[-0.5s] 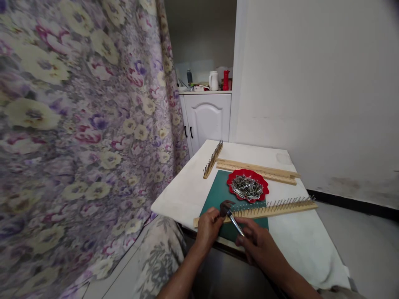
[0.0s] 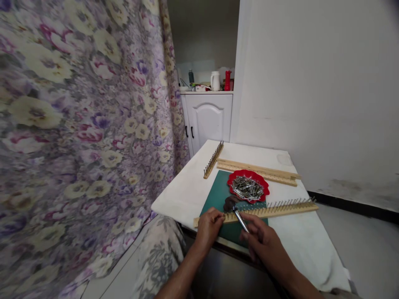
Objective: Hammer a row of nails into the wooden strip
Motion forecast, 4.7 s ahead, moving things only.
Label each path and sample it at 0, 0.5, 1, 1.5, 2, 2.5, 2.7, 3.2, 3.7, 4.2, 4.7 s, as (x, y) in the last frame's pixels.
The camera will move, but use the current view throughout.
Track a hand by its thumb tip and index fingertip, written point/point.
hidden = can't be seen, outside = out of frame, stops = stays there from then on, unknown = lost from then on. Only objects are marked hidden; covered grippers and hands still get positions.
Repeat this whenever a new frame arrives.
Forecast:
claw hammer with black grip: (246, 230) (264, 219) (290, 212) (289, 212) (288, 213) (290, 209) (288, 208) (285, 205) (280, 205) (279, 209) (282, 216)
steel nail: hidden hidden hidden hidden hidden hidden hidden hidden (235, 173) (235, 175) (215, 209)
left hand: (222, 218)/(225, 221) (215, 224)/(217, 216) (218, 227)/(220, 220) (221, 230)/(222, 224) (218, 230)/(218, 224) (215, 218)/(215, 214) (226, 196)/(229, 196) (242, 184)/(244, 186) (234, 174)/(234, 174) (237, 176)/(235, 177) (215, 207)/(215, 208)
right hand: (244, 232)/(239, 217) (261, 217)/(258, 203) (286, 208)/(285, 194) (286, 208)/(284, 193) (284, 207)/(283, 194) (286, 205)/(286, 192) (285, 204)/(283, 192) (282, 201)/(280, 191) (277, 202)/(276, 192) (276, 205)/(276, 195) (277, 207)/(274, 194)

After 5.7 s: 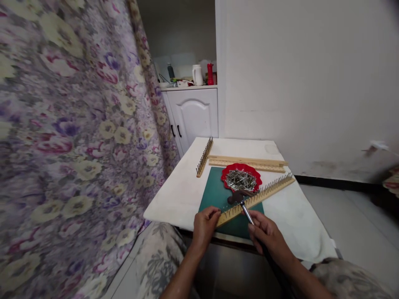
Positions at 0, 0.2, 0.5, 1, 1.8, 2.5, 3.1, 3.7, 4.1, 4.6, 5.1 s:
claw hammer with black grip: (253, 225) (252, 225) (244, 229) (238, 230) (253, 223) (272, 209) (271, 206) (270, 207) (271, 206) (266, 213) (260, 219)
steel nail: hidden hidden hidden hidden hidden hidden hidden (227, 175) (230, 175) (247, 216) (250, 223)
left hand: (218, 213)/(221, 215) (219, 213)/(221, 215) (219, 214)/(221, 217) (219, 214)/(220, 219) (218, 216)/(221, 215) (224, 182)/(224, 183) (228, 177)/(227, 178) (226, 179)/(226, 181) (228, 179)/(230, 182) (244, 218)/(246, 222) (247, 225)/(251, 232)
right hand: (249, 223)/(242, 214) (248, 225)/(242, 215) (241, 230)/(235, 215) (235, 230)/(230, 214) (250, 221)/(247, 205) (270, 204)/(267, 192) (267, 203)/(264, 191) (267, 203)/(264, 191) (267, 202)/(266, 190) (258, 210)/(258, 198) (252, 220)/(252, 204)

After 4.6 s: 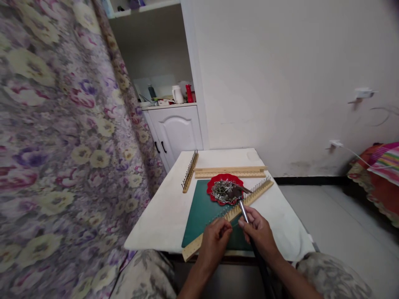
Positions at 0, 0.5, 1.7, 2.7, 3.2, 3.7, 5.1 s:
claw hammer with black grip: (247, 222) (243, 229) (244, 232) (226, 253) (223, 253) (225, 252) (232, 247)
steel nail: (232, 228) (235, 235) (210, 231) hidden hidden hidden (211, 233)
left hand: (229, 231)/(231, 234) (232, 238)/(236, 244) (209, 232)/(211, 234) (206, 235)/(209, 238) (206, 235)/(208, 240) (207, 235)/(208, 240) (209, 234)/(211, 238)
right hand: (240, 220)/(240, 208) (235, 231)/(235, 215) (236, 230)/(235, 217) (224, 256)/(217, 237) (220, 254)/(214, 236) (222, 254)/(215, 237) (229, 249)/(224, 232)

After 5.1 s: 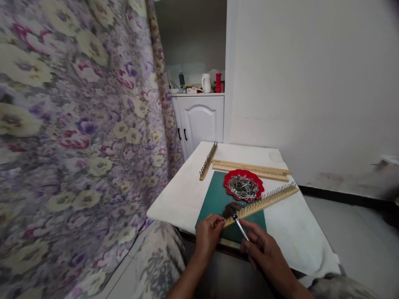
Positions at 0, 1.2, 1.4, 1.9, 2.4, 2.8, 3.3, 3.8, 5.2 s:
claw hammer with black grip: (247, 239) (259, 228) (264, 225) (270, 220) (270, 220) (270, 220) (255, 234) (254, 236) (251, 238)
steel nail: hidden hidden hidden hidden hidden (219, 177) (229, 240) (243, 242) (221, 222)
left hand: (222, 221)/(223, 225) (217, 224)/(219, 228) (211, 209)/(212, 212) (233, 188)/(233, 189) (234, 189)/(232, 189) (220, 179)/(221, 181) (224, 241)/(227, 247) (238, 241)/(240, 245) (220, 224)/(221, 227)
right hand: (244, 239)/(239, 223) (256, 225)/(253, 212) (262, 222)/(259, 209) (268, 216)/(264, 204) (268, 217)/(264, 205) (267, 217)/(265, 204) (247, 232)/(250, 212) (246, 237)/(248, 214) (246, 238)/(243, 220)

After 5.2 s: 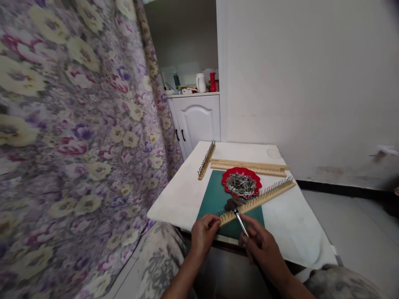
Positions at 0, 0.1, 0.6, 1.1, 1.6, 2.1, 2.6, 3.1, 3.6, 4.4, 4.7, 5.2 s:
claw hammer with black grip: (247, 234) (244, 237) (240, 241) (238, 244) (251, 230) (266, 216) (264, 215) (264, 215) (264, 214) (260, 219) (260, 219) (259, 222)
steel nail: hidden hidden hidden hidden hidden hidden hidden hidden hidden (246, 217) (248, 220) (221, 211)
left hand: (218, 222)/(219, 225) (218, 222)/(219, 225) (218, 224)/(219, 227) (216, 224)/(218, 230) (216, 224)/(219, 225) (219, 194)/(221, 195) unknown
right hand: (242, 234)/(239, 217) (239, 238)/(235, 221) (237, 244)/(231, 225) (234, 248)/(228, 230) (247, 229)/(245, 213) (264, 213)/(262, 201) (261, 211)/(259, 201) (261, 211)/(259, 201) (261, 211)/(259, 201) (253, 215)/(257, 201) (255, 217)/(256, 201) (253, 219)/(254, 204)

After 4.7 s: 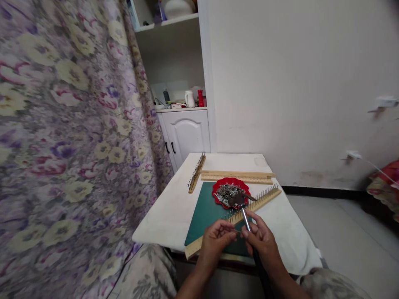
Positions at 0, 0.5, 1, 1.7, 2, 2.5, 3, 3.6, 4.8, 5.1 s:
claw hammer with black grip: (249, 230) (248, 233) (245, 236) (241, 241) (226, 249) (222, 250) (222, 250) (243, 237) (253, 223) (254, 224)
steel nail: (238, 233) (212, 225) (207, 232) (208, 233) (208, 235) hidden hidden hidden hidden hidden
left hand: (236, 234)/(234, 230) (213, 226)/(212, 226) (205, 232)/(207, 234) (206, 233)/(208, 235) (206, 234)/(207, 239) (206, 236)/(206, 241) (206, 236)/(207, 241) (204, 240)/(206, 234) (195, 219)/(198, 215) (212, 193)/(214, 196)
right hand: (244, 229)/(245, 212) (242, 231)/(243, 214) (239, 233)/(242, 214) (234, 241)/(233, 222) (221, 250)/(218, 231) (216, 252)/(214, 234) (218, 252)/(214, 235) (238, 236)/(238, 221) (249, 222)/(250, 209) (249, 222)/(250, 210)

